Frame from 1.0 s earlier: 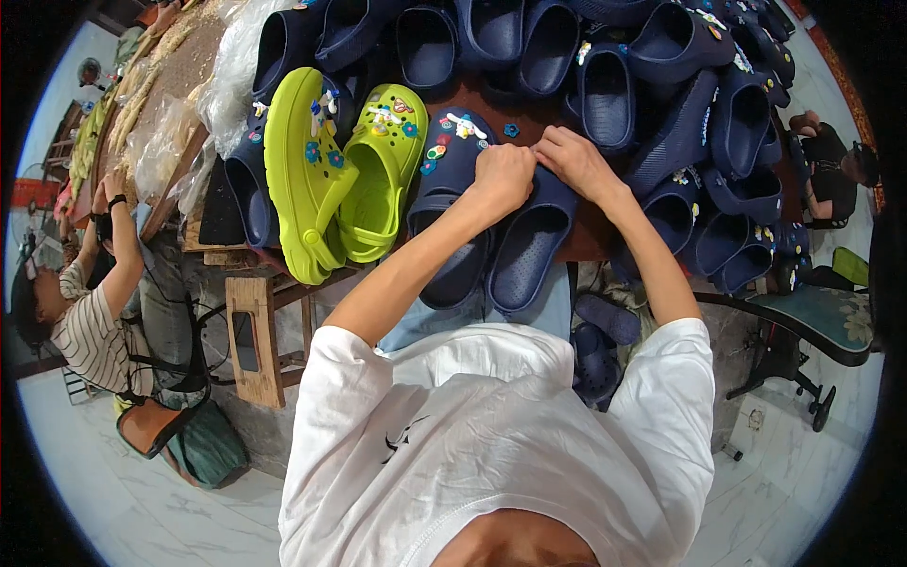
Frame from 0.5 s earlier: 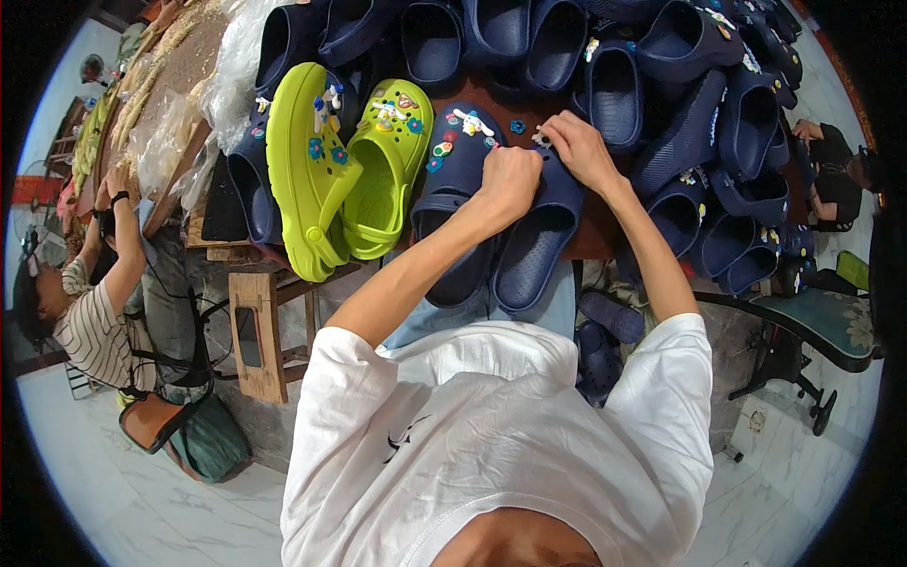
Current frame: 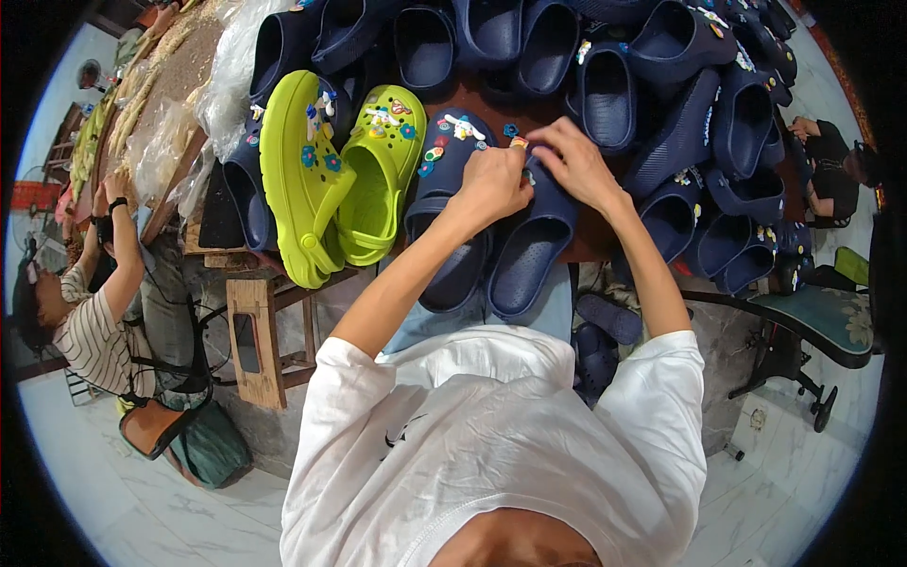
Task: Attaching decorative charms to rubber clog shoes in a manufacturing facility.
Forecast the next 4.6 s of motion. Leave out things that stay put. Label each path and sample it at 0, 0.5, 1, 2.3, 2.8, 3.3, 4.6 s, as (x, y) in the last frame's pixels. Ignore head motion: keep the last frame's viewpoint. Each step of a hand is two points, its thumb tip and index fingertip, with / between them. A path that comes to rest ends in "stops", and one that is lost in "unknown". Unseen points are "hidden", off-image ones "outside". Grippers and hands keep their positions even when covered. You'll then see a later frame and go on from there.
plain navy clog: (534, 237) (537, 237) (536, 237) (542, 239) (547, 236) (545, 229) (551, 229)
left hand: (526, 181)/(517, 170) (534, 230)/(533, 193) (515, 214)/(526, 186) (537, 211)/(535, 201) (546, 217)/(541, 209) (546, 217)/(532, 195) (507, 166)/(502, 152)
right hand: (542, 150)/(536, 135) (521, 186)/(521, 178) (515, 180)/(527, 175) (525, 122)/(538, 130) (557, 174)/(562, 177) (561, 184)/(556, 182) (570, 242)/(601, 212)

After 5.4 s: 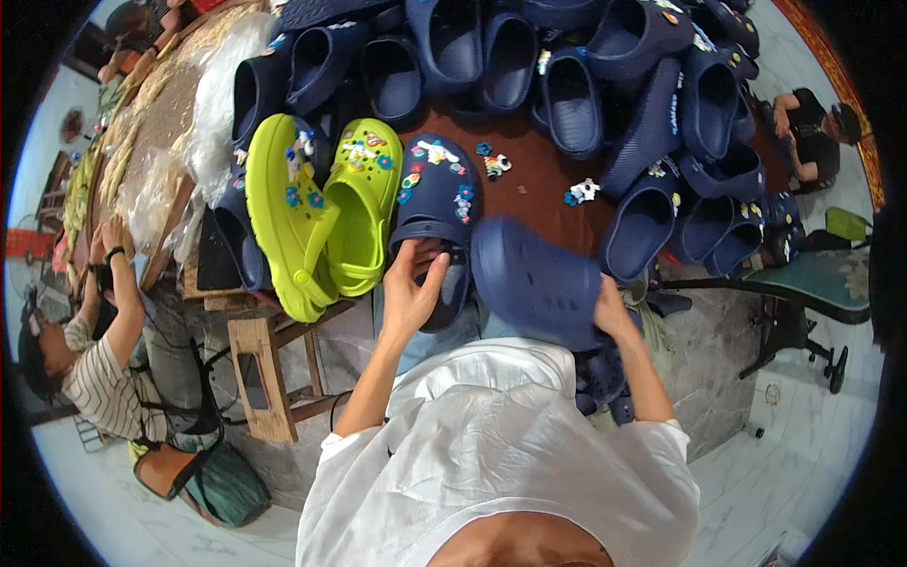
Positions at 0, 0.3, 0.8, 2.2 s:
plain navy clog: (539, 283) (603, 367) hidden hidden
left hand: (443, 256)/(434, 237) (448, 245)/(443, 232) (354, 271)/(352, 250) (358, 277)/(345, 247)
right hand: (577, 295)/(571, 274) (626, 374)/(626, 363) (590, 374)/(596, 372) (464, 237)/(444, 200)

